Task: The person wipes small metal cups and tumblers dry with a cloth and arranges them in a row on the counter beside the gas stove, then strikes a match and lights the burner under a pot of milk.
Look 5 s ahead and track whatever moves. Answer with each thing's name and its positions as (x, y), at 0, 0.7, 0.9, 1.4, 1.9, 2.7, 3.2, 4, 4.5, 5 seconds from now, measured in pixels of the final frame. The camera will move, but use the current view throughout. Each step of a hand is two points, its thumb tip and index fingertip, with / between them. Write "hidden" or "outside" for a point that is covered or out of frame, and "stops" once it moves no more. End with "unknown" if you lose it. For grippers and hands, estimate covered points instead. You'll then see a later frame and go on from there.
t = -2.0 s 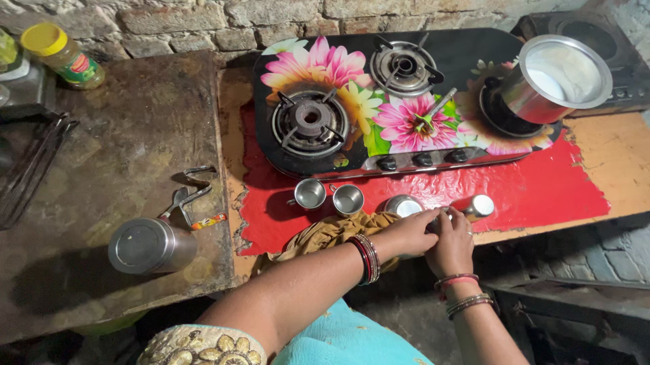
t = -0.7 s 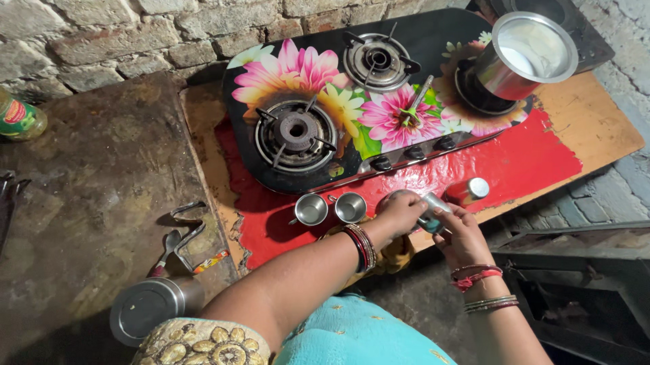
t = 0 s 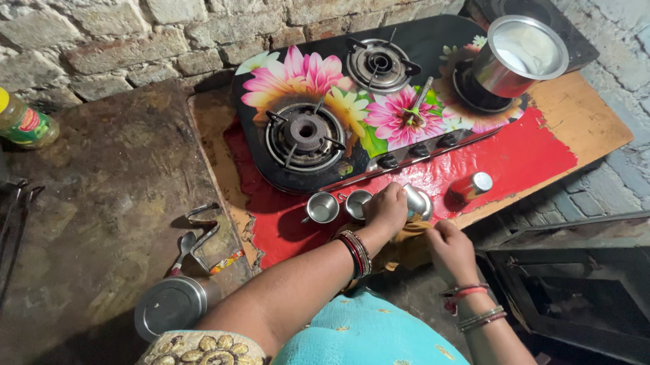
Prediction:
small steel cup with handle: (416, 203) (423, 210) (432, 214) (431, 213) (430, 211) (424, 206) (410, 199) (427, 201) (423, 198) (417, 195)
mustard-brown cloth: (406, 238) (409, 230) (408, 244) (405, 240) (409, 242) (420, 241) (429, 223) (434, 233) (441, 227) (436, 230)
left hand: (404, 190)/(401, 195) (420, 202)/(419, 204) (431, 202)/(432, 205) (430, 181)/(423, 194) (424, 184)/(426, 195) (407, 182)/(417, 191) (389, 191)/(401, 204) (400, 193)/(424, 199) (417, 222)/(409, 220) (419, 180)/(411, 181)
right hand: (431, 231)/(435, 233) (439, 201)/(430, 188) (448, 205)/(432, 198) (424, 213)/(434, 192) (450, 204)/(430, 197) (449, 204)/(429, 194) (417, 219)/(421, 193) (453, 213)/(447, 202) (450, 210)/(448, 202) (450, 204)/(438, 194)

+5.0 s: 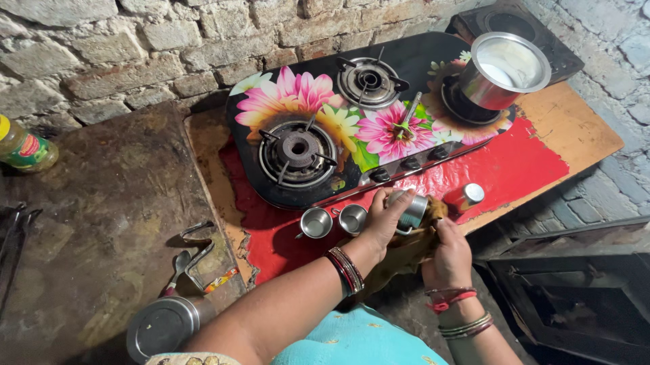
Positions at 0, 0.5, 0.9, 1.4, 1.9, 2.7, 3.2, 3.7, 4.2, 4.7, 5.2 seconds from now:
small steel cup with handle: (408, 209) (419, 210) (429, 205) (424, 204) (425, 202) (420, 199) (421, 198) (422, 196) (426, 206) stops
mustard-brown cloth: (411, 246) (390, 250) (412, 244) (404, 247) (389, 251) (401, 242) (395, 244) (387, 246) (396, 255) stops
left hand: (409, 195)/(402, 196) (424, 191)/(425, 214) (431, 195)/(439, 193) (427, 185)/(427, 190) (427, 190)/(423, 186) (415, 185)/(416, 181) (410, 179)/(416, 183) (414, 172)/(416, 179) (423, 188)/(418, 187) (428, 192)/(419, 196) (420, 191)/(426, 198)
right hand: (440, 217)/(428, 207) (400, 229)/(412, 217) (435, 217)/(428, 214) (424, 219)/(420, 211) (403, 225)/(412, 213) (409, 220)/(411, 206) (406, 227)/(414, 207) (401, 240)/(412, 203) (406, 243)/(412, 220) (409, 237)/(411, 227) (410, 233)/(411, 220)

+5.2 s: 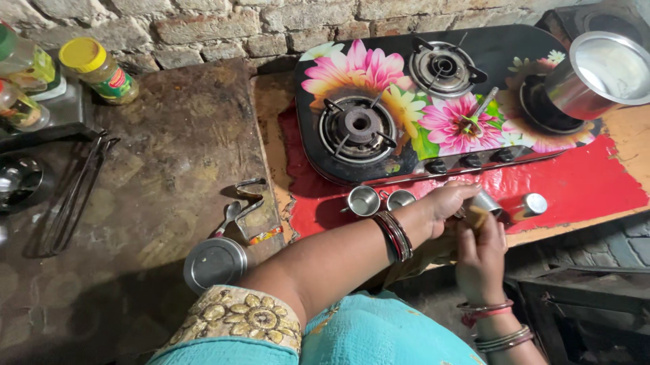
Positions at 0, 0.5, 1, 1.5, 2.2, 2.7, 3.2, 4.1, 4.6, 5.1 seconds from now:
small steel cup with handle: (482, 204) (497, 198) (493, 187) (486, 190) (482, 194) (477, 202) (477, 221) (479, 215) (481, 211) (478, 209)
mustard-brown cloth: (447, 243) (483, 239) (482, 239) (473, 247) (458, 244) (440, 244) (449, 248) (441, 249) (438, 246) (460, 241)
left hand: (479, 188)/(483, 197) (511, 191)/(488, 178) (510, 181)/(485, 171) (488, 178)/(472, 178) (488, 185)/(474, 179) (477, 187)/(467, 195) (494, 199)/(496, 183) (494, 193)/(487, 202) (484, 182)/(479, 205) (462, 182)/(473, 200)
right hand: (463, 226)/(467, 213) (504, 215)/(497, 207) (500, 214)/(499, 200) (478, 233)/(483, 208) (473, 221)/(472, 201) (457, 226)/(464, 205) (507, 225)/(496, 212) (454, 224)/(500, 186) (481, 222)/(487, 198) (512, 206)/(513, 200)

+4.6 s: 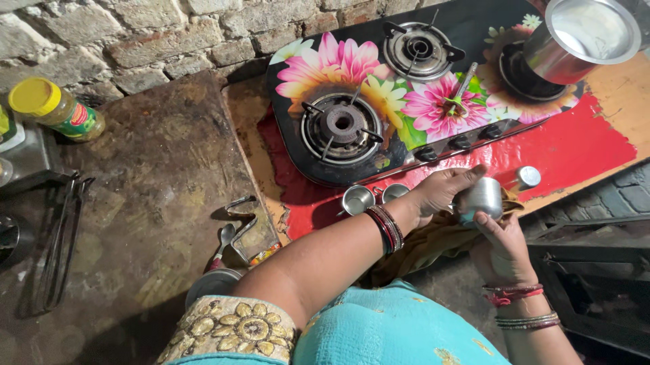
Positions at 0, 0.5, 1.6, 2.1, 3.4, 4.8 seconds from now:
small steel cup with handle: (479, 200) (475, 194) (486, 204) (461, 198) (471, 192) (485, 195)
mustard-brown cloth: (442, 243) (463, 235) (454, 241) (454, 239) (452, 236) (464, 246)
left hand: (478, 169)/(477, 192) (456, 170)/(469, 186) (481, 177)/(485, 189) (464, 168)/(470, 183) (470, 163)/(464, 172) (482, 196)/(473, 177)
right hand: (481, 215)/(484, 186) (511, 193)/(511, 185) (520, 200)/(494, 188) (490, 216)/(483, 192) (465, 220)/(478, 202) (496, 219)/(496, 203)

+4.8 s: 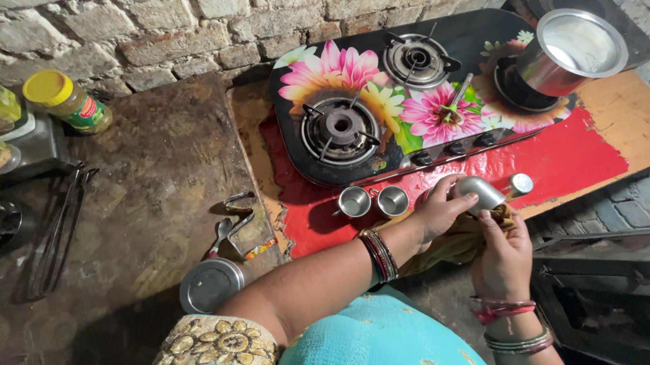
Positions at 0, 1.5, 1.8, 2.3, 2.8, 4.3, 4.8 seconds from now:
small steel cup with handle: (478, 195) (480, 197) (474, 191) (470, 190) (466, 189) hidden hidden
mustard-brown cloth: (457, 241) (454, 246) (449, 245) (438, 244) (432, 243) (420, 241) (414, 248)
left hand: (476, 195)/(467, 178) (484, 197)/(476, 173) (482, 194)/(472, 169) (480, 180)/(469, 173) (470, 180)/(462, 176) (444, 174)/(438, 186) (440, 169)/(437, 179)
right hand: (488, 216)/(489, 201) (477, 220)/(485, 206) (476, 218)/(481, 200) (451, 220)/(469, 198) (452, 225)/(471, 195) (421, 230)/(450, 188) (433, 222)/(451, 181)

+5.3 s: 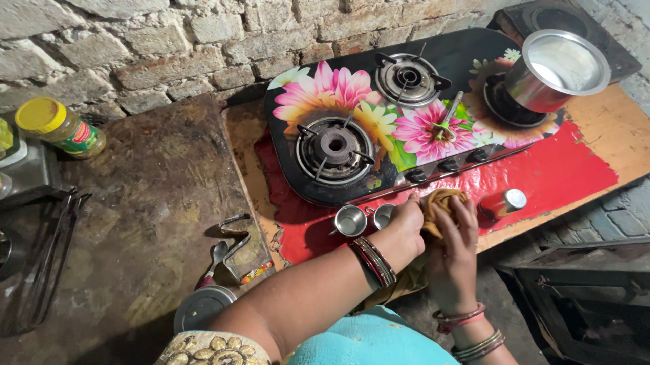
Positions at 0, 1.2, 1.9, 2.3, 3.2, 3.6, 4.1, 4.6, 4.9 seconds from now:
small steel cup with handle: hidden (439, 217) (452, 221) (459, 214) (448, 205) stops
mustard-brown cloth: (432, 228) (437, 245) (429, 258) (456, 243) (428, 253) (428, 252) (423, 253) (431, 255) (430, 255)
left hand: (414, 193)/(434, 200) (423, 188)/(429, 205) (464, 198)/(462, 205) (467, 203)/(441, 199) (454, 209)/(444, 192) (449, 201)/(443, 190) (446, 196)/(443, 199) (456, 202)/(444, 183) (451, 204)/(441, 185)
right hand: (444, 242)/(439, 213) (467, 223)/(464, 197) (476, 222)/(459, 205) (490, 221)/(484, 204) (455, 224)/(449, 214) (450, 234)/(454, 217) (438, 246)/(445, 216) (458, 238)/(461, 215) (455, 241)/(458, 216)

